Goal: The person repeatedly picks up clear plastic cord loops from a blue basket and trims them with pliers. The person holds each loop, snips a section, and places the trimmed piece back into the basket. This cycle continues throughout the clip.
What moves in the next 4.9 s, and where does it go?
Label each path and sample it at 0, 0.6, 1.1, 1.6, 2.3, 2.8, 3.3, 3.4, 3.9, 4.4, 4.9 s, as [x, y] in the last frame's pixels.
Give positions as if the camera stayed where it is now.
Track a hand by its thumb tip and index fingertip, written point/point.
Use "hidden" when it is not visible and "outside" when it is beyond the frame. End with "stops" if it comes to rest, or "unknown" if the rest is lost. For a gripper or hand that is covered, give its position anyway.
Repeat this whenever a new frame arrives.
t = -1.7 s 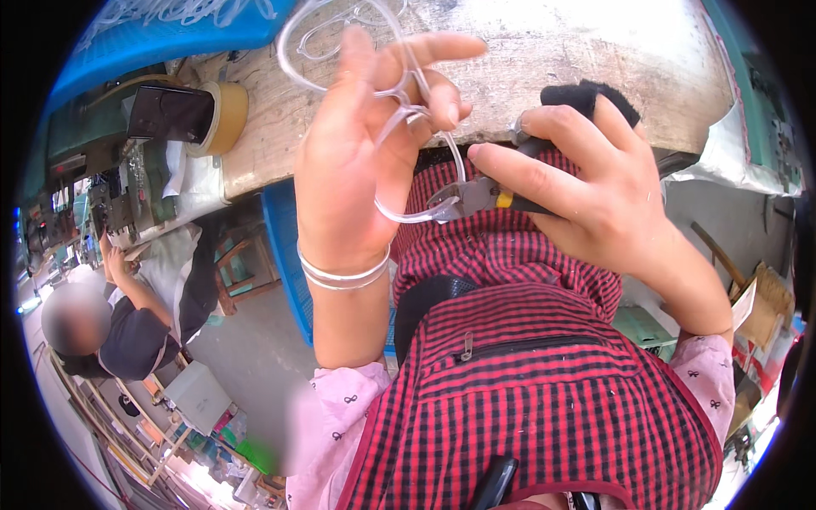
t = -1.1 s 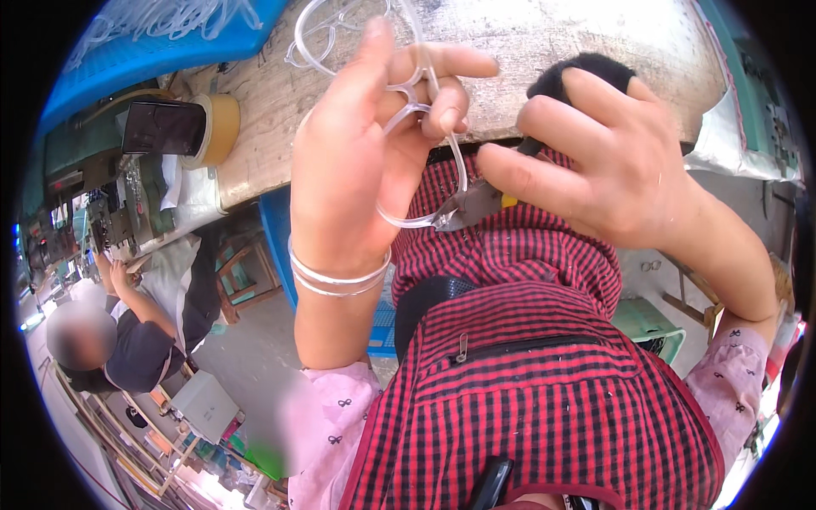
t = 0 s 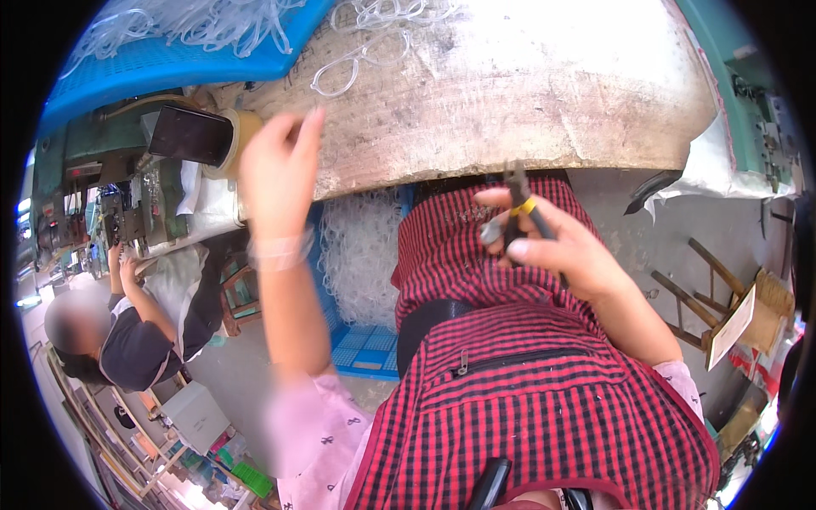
black and yellow cutting pliers: [524, 208] [511, 220] [489, 185] [493, 223] [497, 218] [531, 172] [503, 178] [503, 179] [549, 200] [522, 200] [526, 204]
clear plastic eyeglass frame: [361, 55] [376, 100] [426, 134] [372, 157] [426, 148] [460, 223] [487, 239] [485, 242] hidden hidden hidden
left hand: [325, 116]/[308, 124] [384, 91]/[362, 102] [376, 106]/[414, 81] [350, 109]/[419, 92] [411, 78]/[436, 136] [362, 149]/[474, 160] [375, 170]/[492, 186] [381, 173]/[492, 192] [347, 145]/[335, 124] [378, 0]/[360, 27] [316, 101]/[337, 88]
right hand: [514, 249]/[487, 199] [504, 253]/[498, 199] [461, 207]/[471, 185] [503, 225]/[477, 192] [531, 205]/[494, 185] [532, 187]/[514, 140] [523, 194]/[497, 140] [524, 195]/[497, 145] [532, 226]/[512, 191] [508, 233]/[493, 209] [525, 247]/[500, 210]

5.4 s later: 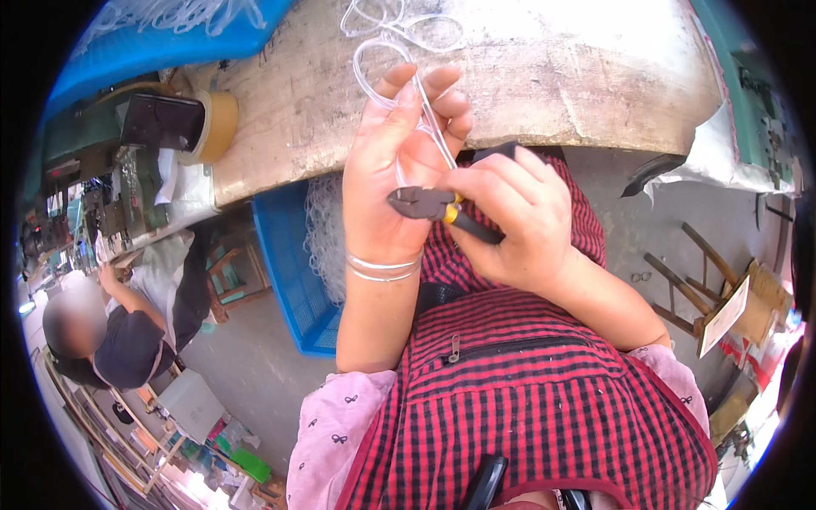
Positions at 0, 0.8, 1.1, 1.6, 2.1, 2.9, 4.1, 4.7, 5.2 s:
black and yellow cutting pliers: [451, 210] [499, 227] [502, 215] [509, 205] [509, 201] [509, 200] [497, 182] [447, 203] [529, 170]
clear plastic eyeglass frame: [418, 117] [433, 137] [438, 128] [422, 106] [391, 97] [409, 102] [319, 96] [354, 239] hidden
left hand: [389, 88]/[408, 60] [374, 62]/[461, 78] [369, 58]/[455, 72] [353, 45]/[440, 57] [326, 40]/[412, 44] [342, 25]/[421, 31] [211, 93]/[290, 32] [277, 259]/[257, 137] [337, 94]/[346, 67]
right hand: [458, 212]/[448, 185] [541, 212]/[486, 180] [537, 189]/[488, 166] [548, 185]/[494, 148] [548, 195]/[477, 139] [549, 170]/[484, 136] [517, 183]/[480, 123] [445, 230]/[429, 186] [517, 218]/[493, 166]

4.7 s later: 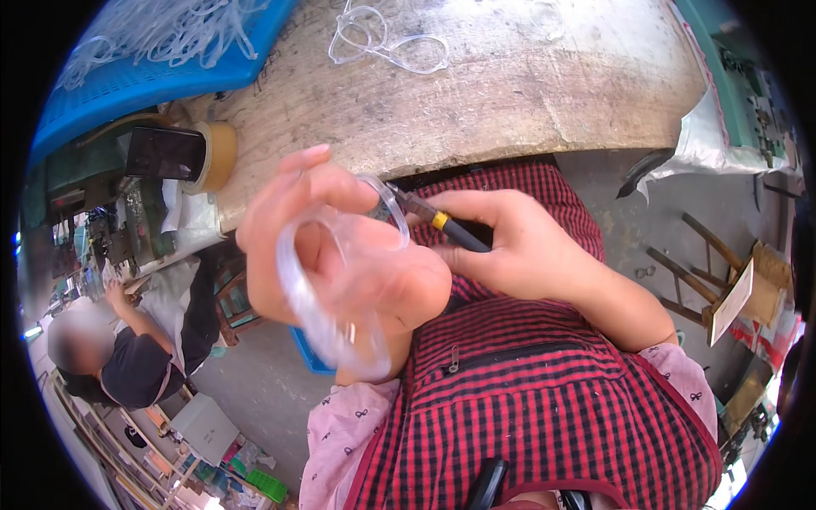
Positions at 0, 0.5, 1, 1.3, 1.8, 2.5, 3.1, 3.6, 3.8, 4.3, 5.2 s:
black and yellow cutting pliers: [440, 221] [517, 181] [543, 208] [488, 223] [487, 211] [479, 211] [516, 211] [523, 223] [501, 211] [504, 205] [482, 219]
clear plastic eyeglass frame: [388, 50] [388, 50] [337, 107] [402, 139] [404, 136] [329, 139] hidden hidden hidden hidden hidden
clear plastic eyeglass frame: [348, 20] [348, 20] [348, 20] [348, 20] [348, 20] [348, 20] [348, 20] [362, 39] [368, 49] [357, 147] hidden
left hand: [284, 283]/[258, 175] [328, 122]/[336, 96] [292, 69]/[353, 45] [321, 117]/[399, 98] [304, 111]/[399, 84] [197, 202]/[272, 74] [274, 111]/[278, 87] [355, 64]/[380, 49] [352, 72]/[371, 55] [286, 101]/[381, 74] unknown
right hand: [439, 246]/[421, 205] [508, 229]/[483, 180] [534, 217]/[513, 173] [524, 215]/[469, 179] [530, 184]/[456, 171] [489, 219]/[471, 179] [512, 243]/[505, 201] [514, 253]/[513, 211] [496, 244]/[493, 201] [509, 218]/[492, 176] [512, 199]/[473, 184]

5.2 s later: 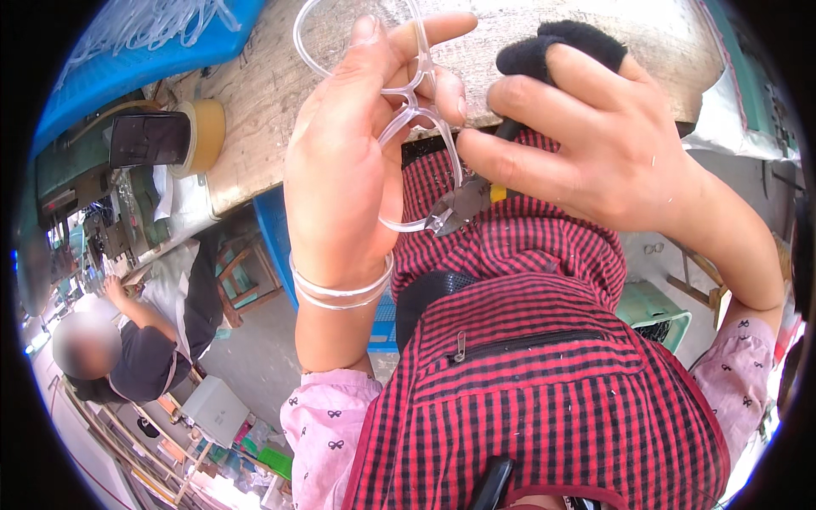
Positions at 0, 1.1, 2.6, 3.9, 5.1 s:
black and yellow cutting pliers: [495, 189] [556, 164] outside [480, 192] [543, 183]
clear plastic eyeglass frame: hidden hidden [272, 64] [298, 113] hidden
right hand: [528, 167]/[484, 148] [535, 185]/[523, 144] outside [505, 194]/[463, 157] [522, 229]/[511, 178]

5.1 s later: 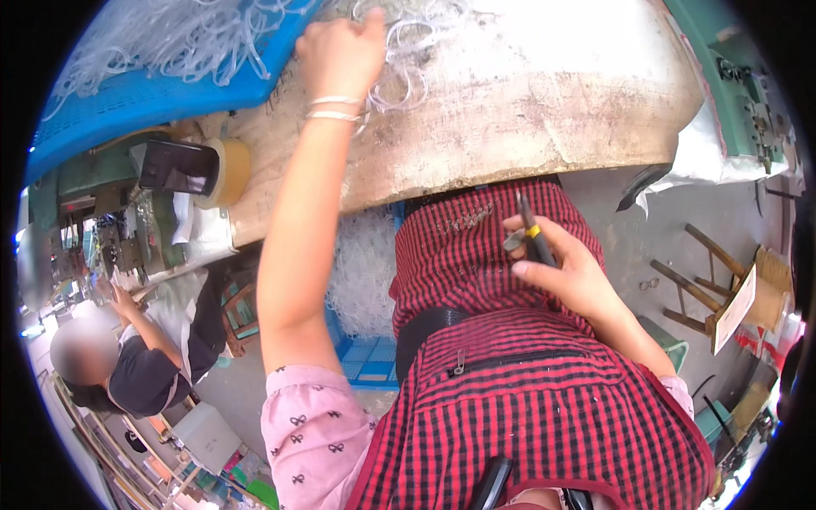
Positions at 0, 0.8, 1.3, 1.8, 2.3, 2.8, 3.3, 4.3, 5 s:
black and yellow cutting pliers: [532, 231] [482, 249] [482, 248] [486, 232] [549, 216] [519, 245] [499, 241] [486, 243] [460, 256]
clear plastic eyeglass frame: [389, 32] [406, 171] [415, 172] [331, 173] hidden hidden hidden hidden hidden
clear plastic eyeglass frame: [386, 97] [386, 97] [386, 97] [386, 97] [386, 97] [381, 66] [371, 207] [367, 197] [368, 235]
left hand: [367, 35]/[357, 31] [337, 150]/[407, 123] [305, 147]/[416, 112] [200, 245]/[287, 98] [280, 247]/[276, 237] [405, 55]/[369, 73] [317, 159]/[376, 117] [246, 194]/[324, 103] [249, 275]/[254, 157]
right hand: [512, 272]/[504, 227] [520, 237]/[461, 221] [517, 234]/[480, 216] [503, 239]/[473, 199] [540, 239]/[538, 197] [515, 261]/[510, 224] [508, 246]/[474, 211] [490, 249]/[475, 221] [466, 281]/[450, 241]

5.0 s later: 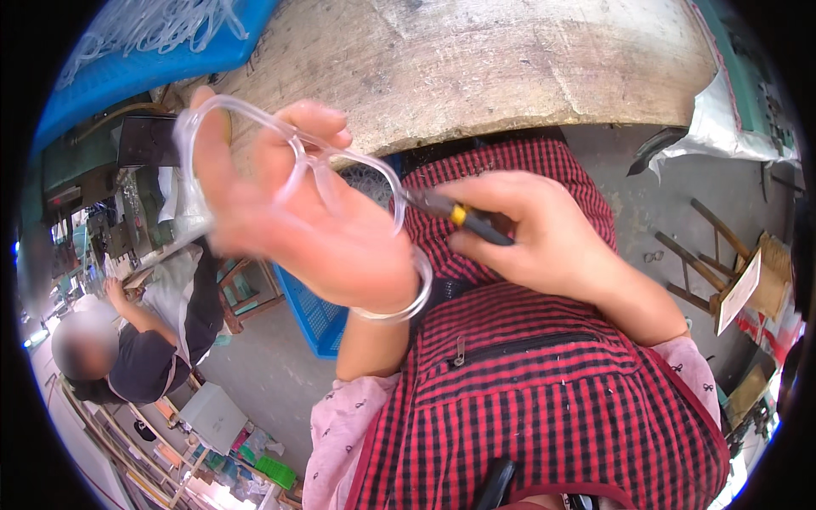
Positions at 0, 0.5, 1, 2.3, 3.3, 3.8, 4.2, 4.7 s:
black and yellow cutting pliers: [459, 214] [486, 120] [486, 133] [522, 177] [491, 197] [479, 192] [454, 197] [487, 222]
clear plastic eyeglass frame: [306, 156] [452, 212] [457, 225] hidden hidden hidden hidden hidden
clear plastic eyeglass frame: hidden hidden hidden [327, 78] [420, 114] [287, 128] [276, 166] hidden
left hand: [205, 241]/[215, 110] [350, 150]/[416, 91] [318, 169]/[416, 103] [305, 35]/[365, 28] [355, 48]/[466, 70] [194, 171]/[273, 77] [223, 192]/[276, 119] outside
right hand: [466, 242]/[448, 197] [510, 140]/[470, 78] [524, 151]/[477, 93] [517, 210]/[508, 154] [531, 175]/[481, 158] [505, 210]/[474, 146] [471, 218]/[452, 167] [499, 244]/[486, 196]

